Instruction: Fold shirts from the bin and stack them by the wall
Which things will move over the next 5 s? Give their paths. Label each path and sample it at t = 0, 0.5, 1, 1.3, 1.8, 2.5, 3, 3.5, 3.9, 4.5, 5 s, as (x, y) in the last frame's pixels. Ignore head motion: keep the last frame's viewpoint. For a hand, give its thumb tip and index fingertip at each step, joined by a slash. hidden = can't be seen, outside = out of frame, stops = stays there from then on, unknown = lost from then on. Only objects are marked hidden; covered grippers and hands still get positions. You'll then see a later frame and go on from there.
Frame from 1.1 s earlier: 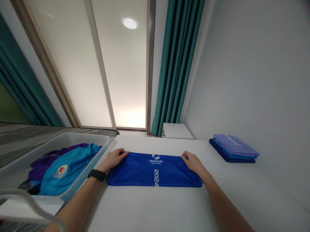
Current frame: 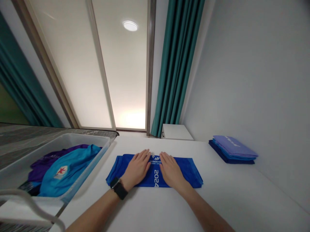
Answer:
royal blue shirt with white 2024 print: (155, 171) (155, 171) (154, 171) (155, 171) (155, 171) (157, 171) (157, 170) (163, 170) (165, 167) (167, 167) (163, 166)
left hand: (149, 162)/(151, 153) (156, 171)/(158, 159) (156, 171)/(158, 159) (156, 171)/(157, 159) (133, 168)/(134, 156) (137, 169)/(139, 157) (146, 178)/(153, 165) (160, 193)/(158, 172) (163, 195)/(167, 178) (146, 165)/(150, 160) (141, 163)/(146, 160)
right hand: (162, 163)/(160, 154) (157, 169)/(157, 158) (170, 168)/(172, 158) (174, 168)/(177, 158) unknown

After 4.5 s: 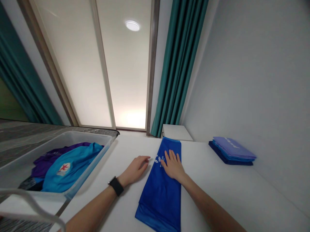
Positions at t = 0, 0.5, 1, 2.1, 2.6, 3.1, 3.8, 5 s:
left hand: (148, 163)/(151, 159) (143, 161)/(147, 159) (148, 170)/(150, 170) (155, 209)/(155, 204) (155, 205)/(153, 206) (150, 173)/(153, 172) (148, 166)/(151, 167) (147, 167)/(149, 168)
right hand: (161, 160)/(166, 151) (159, 160)/(158, 152) (158, 191)/(156, 191) (165, 209)/(160, 208) (162, 211)/(158, 211) (162, 212)/(156, 212) (157, 212)/(152, 213) (153, 206)/(148, 212)

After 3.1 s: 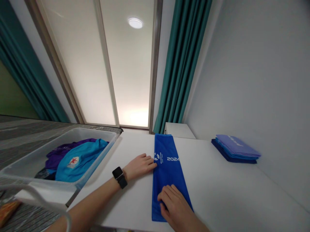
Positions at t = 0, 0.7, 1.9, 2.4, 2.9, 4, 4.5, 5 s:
left hand: (153, 167)/(155, 167) (151, 161)/(154, 162) (150, 162)/(151, 163) (150, 161)/(151, 163) (150, 161)/(151, 163) (154, 152)/(155, 149) (158, 147)/(157, 143) (156, 145)/(156, 142)
right hand: (164, 203)/(158, 203) (159, 203)/(154, 204) (155, 197)/(151, 203) (155, 198)/(154, 200) (152, 198)/(153, 199) (154, 211)/(154, 204) (153, 209)/(153, 204) (154, 213)/(153, 211)

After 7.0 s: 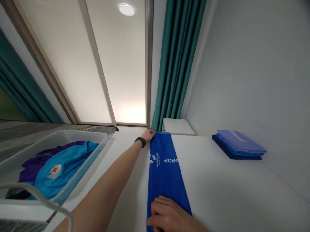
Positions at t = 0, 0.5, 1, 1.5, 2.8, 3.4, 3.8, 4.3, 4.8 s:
left hand: (156, 132)/(155, 131) (151, 143)/(152, 143) (156, 159)/(154, 151) (155, 165)/(154, 157) (151, 201)/(155, 183) (147, 178)/(156, 167) (147, 175)/(156, 163) (158, 159)/(161, 149) (153, 145)/(155, 139)
right hand: (149, 231)/(151, 230) outside/(143, 224) outside/(142, 224) (152, 231)/(145, 225) (163, 226)/(147, 228) (159, 231)/(145, 223) (155, 210)/(145, 194) (150, 216)/(146, 187) (149, 217)/(145, 187)

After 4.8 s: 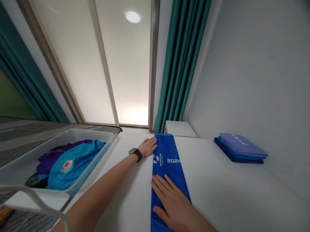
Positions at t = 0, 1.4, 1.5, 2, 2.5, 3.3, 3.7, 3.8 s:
left hand: (157, 145)/(158, 140) (166, 147)/(165, 140) (164, 145)/(162, 139) (159, 143)/(159, 138) (158, 148)/(159, 141) (154, 164)/(156, 152) (156, 180)/(159, 160) (155, 184)/(159, 162)
right hand: (154, 210)/(149, 183) (158, 175)/(162, 161) (158, 176)/(162, 160) (157, 179)/(160, 161) (152, 192)/(152, 170) (152, 201)/(151, 175) (165, 196)/(166, 173) unknown

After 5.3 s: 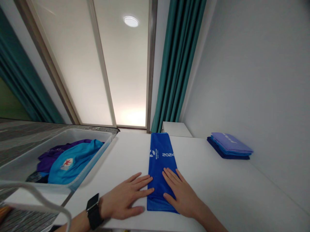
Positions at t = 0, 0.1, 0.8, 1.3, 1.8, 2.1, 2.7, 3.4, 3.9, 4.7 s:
left hand: (142, 212)/(156, 191) (142, 215)/(156, 193) (156, 173)/(161, 164) (156, 170)/(157, 157) (154, 165)/(155, 154) (153, 164)/(154, 154) (149, 181)/(154, 168) (152, 185)/(154, 181) (150, 185)/(153, 184) (145, 191)/(153, 190)
right hand: (164, 196)/(162, 173) (164, 196)/(161, 174) (171, 187)/(168, 191) (163, 189)/(162, 171) (160, 185)/(161, 166) unknown

